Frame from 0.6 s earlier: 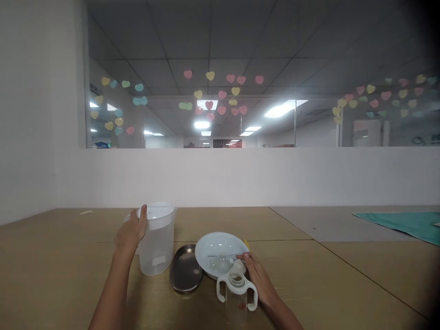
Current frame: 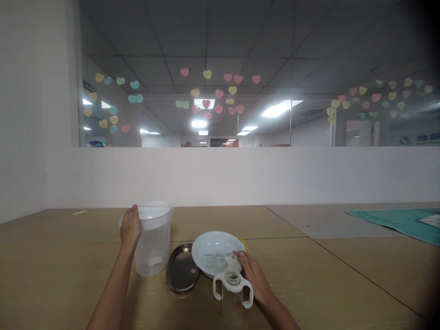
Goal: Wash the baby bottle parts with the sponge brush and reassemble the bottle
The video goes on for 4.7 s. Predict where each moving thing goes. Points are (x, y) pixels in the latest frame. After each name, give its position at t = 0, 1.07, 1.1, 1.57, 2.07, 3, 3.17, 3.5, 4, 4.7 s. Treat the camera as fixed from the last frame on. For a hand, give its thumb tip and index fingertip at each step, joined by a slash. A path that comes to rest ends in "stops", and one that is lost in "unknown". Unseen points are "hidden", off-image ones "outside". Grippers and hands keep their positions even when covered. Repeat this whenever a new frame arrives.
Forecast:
translucent plastic pitcher with white lid: (152, 239) (170, 225) (169, 225) (170, 223) (179, 226) (190, 242) (190, 241) (192, 242) (191, 238) (150, 236)
left hand: (134, 206)/(135, 207) (197, 211)/(192, 193) (197, 211)/(193, 194) (196, 210)/(190, 192) (174, 195)/(166, 182) (216, 223)/(213, 198) (216, 224)/(213, 199) (218, 226)/(215, 200) (191, 203)/(185, 190) (144, 198)/(118, 196)
right hand: (241, 254)/(232, 252) (239, 254)/(232, 256) (239, 254)/(232, 256) (239, 255)/(232, 258) (258, 246)/(242, 250) (228, 273)/(223, 274) (229, 272)/(224, 272) stops

